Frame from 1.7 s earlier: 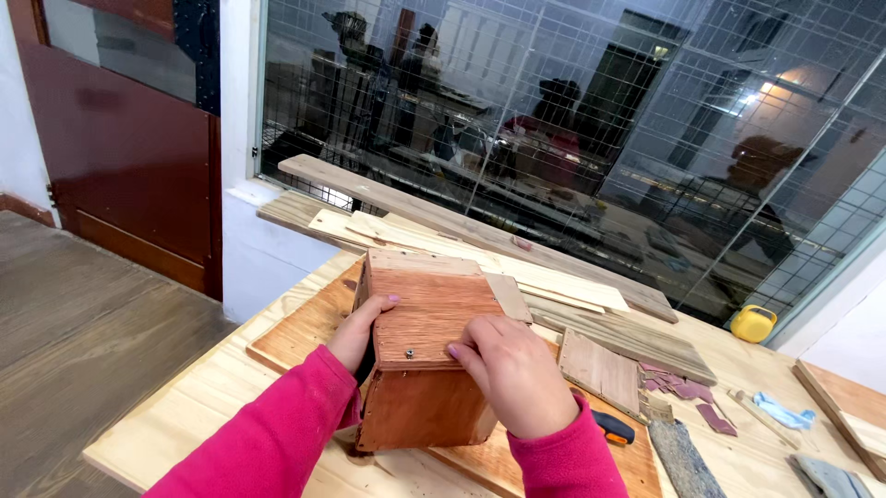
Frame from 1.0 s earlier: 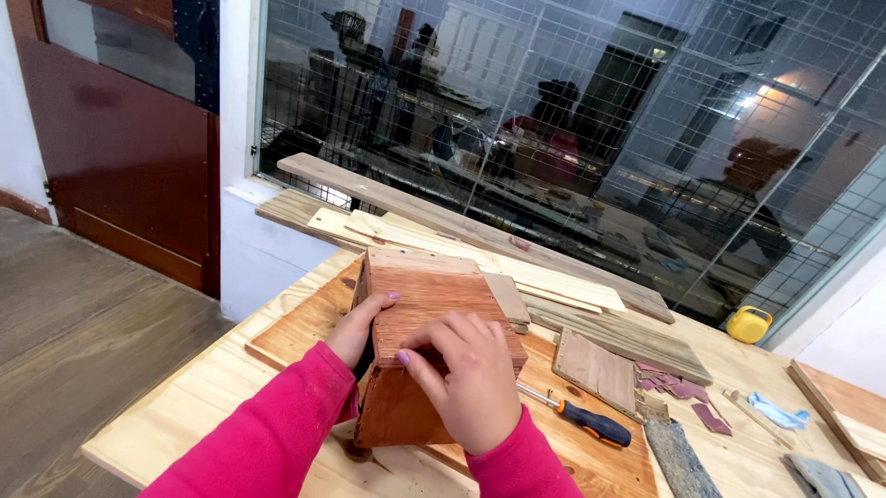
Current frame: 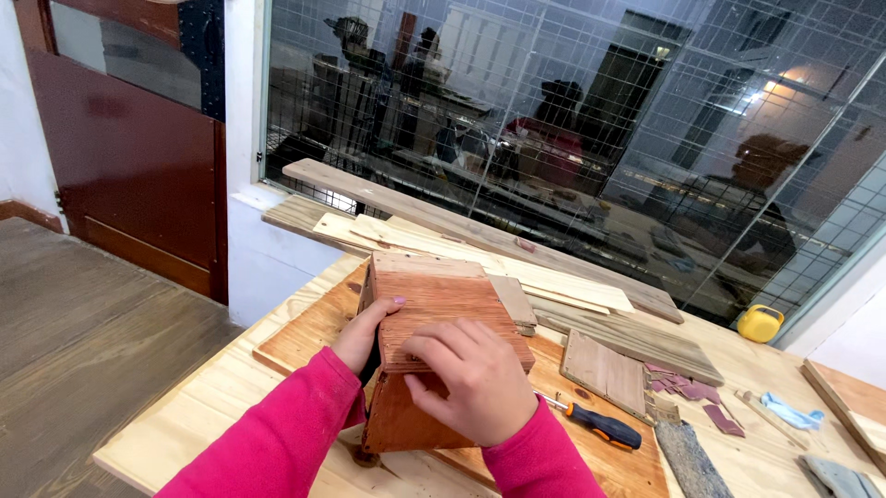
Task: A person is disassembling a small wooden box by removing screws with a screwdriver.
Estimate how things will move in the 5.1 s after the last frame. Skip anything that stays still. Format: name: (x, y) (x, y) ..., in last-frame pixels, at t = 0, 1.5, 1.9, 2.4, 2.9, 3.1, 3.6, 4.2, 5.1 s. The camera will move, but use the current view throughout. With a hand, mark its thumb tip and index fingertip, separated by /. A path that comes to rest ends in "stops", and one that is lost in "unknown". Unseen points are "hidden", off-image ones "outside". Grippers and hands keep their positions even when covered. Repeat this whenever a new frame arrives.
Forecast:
black and orange screwdriver: (574, 412) (574, 412) (589, 411) (654, 333) (614, 284) (607, 284) (609, 285) (596, 280) (557, 228)
right hand: (410, 368)/(404, 348) (587, 424)/(590, 407) (616, 431)/(612, 421) (744, 297)/(746, 265) (757, 259)/(728, 191) (744, 252)/(723, 185) (736, 258)/(731, 182) (691, 224)/(698, 187) (661, 100)/(586, 122)

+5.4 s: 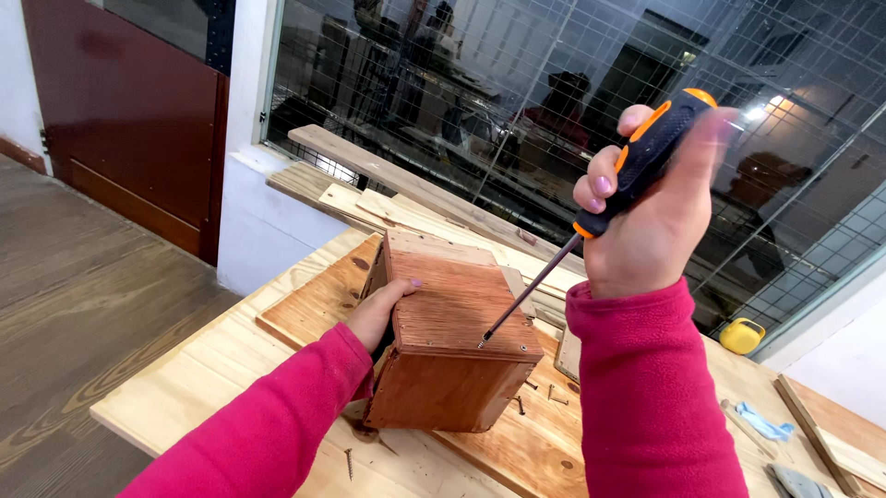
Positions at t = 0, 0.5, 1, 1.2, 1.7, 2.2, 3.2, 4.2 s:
black and orange screwdriver: (591, 221) (589, 216) (582, 207) (584, 207) (663, 216) (517, 325) (527, 333) (521, 328)
left hand: (416, 279)/(433, 280) (414, 280)/(432, 280) (414, 281)/(431, 279) (414, 281)/(431, 279) (414, 278)/(432, 277) (421, 277)/(419, 279) (420, 291)/(418, 288) (399, 482)/(390, 475)
right hand: (728, 124)/(647, 128) (666, 126)/(645, 137) (671, 145)/(599, 120) (667, 147)/(605, 132) (631, 168)/(636, 184) (484, 345)/(491, 332) (500, 350)/(498, 338) (490, 345)/(505, 339)

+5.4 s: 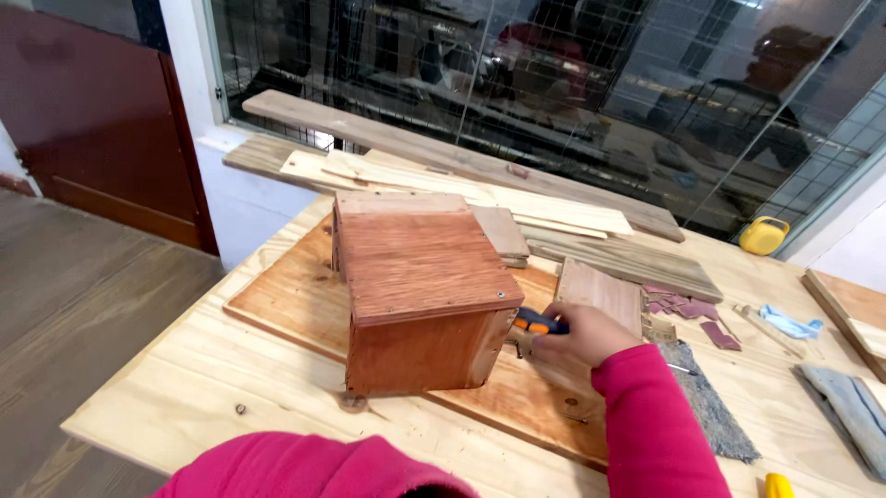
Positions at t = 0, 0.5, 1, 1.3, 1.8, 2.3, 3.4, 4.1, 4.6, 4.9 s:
black and orange screwdriver: (565, 329) (717, 218) (654, 187) (650, 183) (648, 185) (634, 183) (596, 155) (588, 149) (587, 141) (561, 139)
small metal screw: (500, 293) (500, 293) (510, 294) stops
right hand: (537, 340)/(543, 324) (800, 208)/(735, 149) (728, 153)/(676, 125) (716, 150)/(671, 124) (699, 147)/(677, 132) (673, 139)/(655, 136) (590, 185)/(576, 157) (534, 229)/(542, 206) (543, 228)/(516, 198) (524, 236)/(516, 209)

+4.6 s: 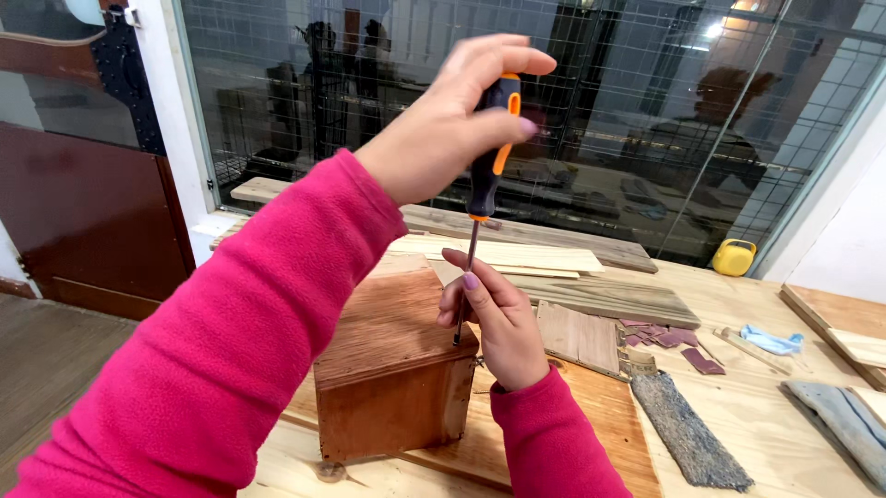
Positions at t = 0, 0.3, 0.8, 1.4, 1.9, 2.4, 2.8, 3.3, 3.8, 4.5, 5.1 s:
black and orange screwdriver: (482, 202) (461, 203) (470, 198) (491, 208) (449, 199) (461, 198) (456, 198) (456, 200) (465, 198) stops
left hand: (524, 128)/(550, 72) (531, 116)/(510, 79) (507, 111)/(523, 50) (482, 116)/(528, 75) (496, 103)/(451, 93) (503, 95)/(438, 92) (499, 93)/(452, 100) (509, 102)/(442, 100) (497, 116)/(495, 86) (528, 107)/(439, 99) (528, 103)/(474, 80)
right hand: (467, 278)/(445, 254) (454, 287)/(446, 264) (460, 286)/(439, 263) (458, 292)/(446, 272) (449, 294)/(448, 268) (452, 295)/(444, 273) (453, 296)/(443, 281) (454, 300)/(445, 283) (458, 302)/(449, 287) (455, 314)/(452, 306) (455, 321)/(455, 315)

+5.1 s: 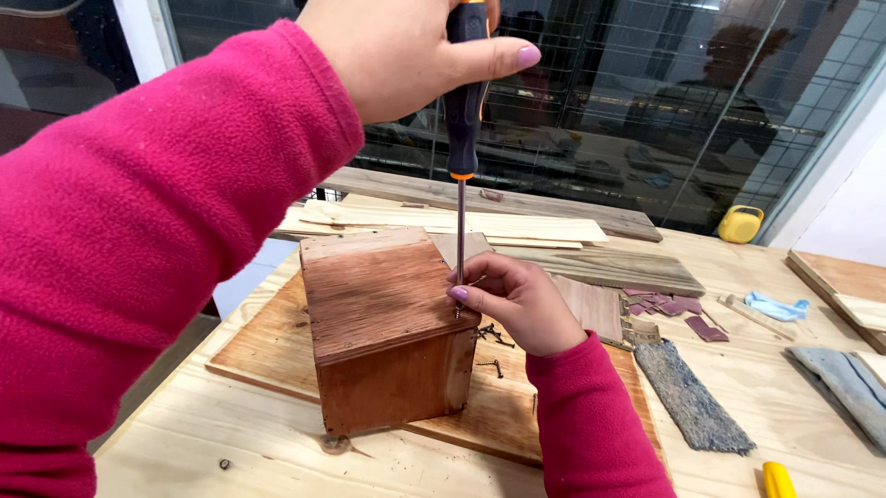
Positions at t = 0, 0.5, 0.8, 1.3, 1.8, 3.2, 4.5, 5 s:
black and orange screwdriver: (462, 162) (466, 158) (463, 159) (453, 161) (470, 168) (479, 162) (448, 148) (447, 149)
small metal screw: (457, 313) (459, 305) (458, 305) (458, 312) (459, 307) (459, 306) (494, 333) hidden
left hand: (531, 56)/(471, 32) (503, 65)/(457, 49) (465, 94)/(523, 27) (497, 86)/(436, 73) (523, 48)/(430, 53) (505, 60)/(531, 42) (488, 94)/(458, 51) (482, 95)/(454, 58)
right hand: (456, 295)/(456, 288) (451, 311)/(466, 305) (451, 313)/(470, 316) (448, 324)/(465, 311) (452, 316)/(470, 314) (447, 315)/(470, 316) (489, 342)/(504, 342) (482, 317)/(495, 319)

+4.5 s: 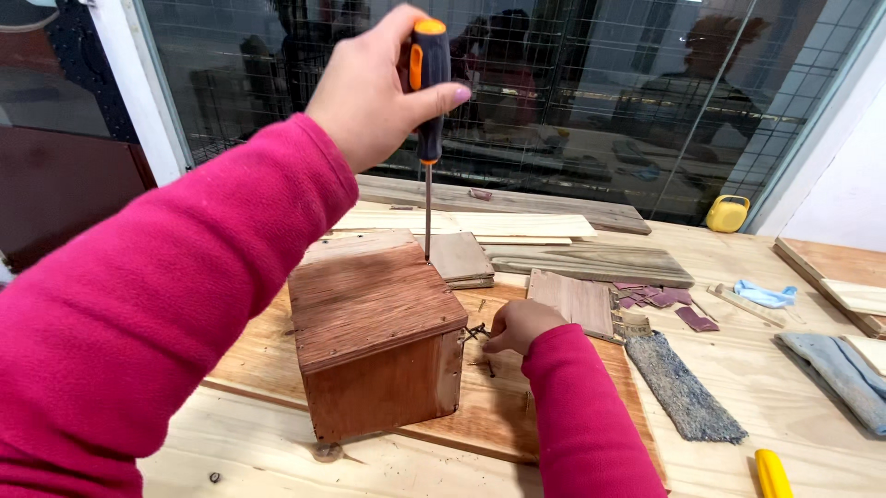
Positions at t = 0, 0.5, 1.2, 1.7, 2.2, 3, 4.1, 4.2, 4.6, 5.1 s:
black and orange screwdriver: (429, 149) (428, 151) (444, 154) (419, 150) (404, 127) (412, 126) (417, 125) (410, 129) (421, 128) (423, 123)
small metal screw: (428, 263) (428, 263) (428, 263) (416, 254) (400, 243) (387, 236) (388, 238) (372, 225) (392, 241) (385, 237)
left hand: (467, 94)/(434, 51) (461, 95)/(431, 58) (492, 107)/(454, 52) (445, 173)/(435, 153) (401, 293)/(409, 261) stops
right hand: (482, 343)/(498, 342) (474, 319)/(488, 319) (496, 216)/(489, 216) (393, 21)/(399, 34) outside/(394, 35) outside/(416, 24) outside/(439, 39) outside/(433, 48) (440, 4)/(429, 35) outside/(443, 31)

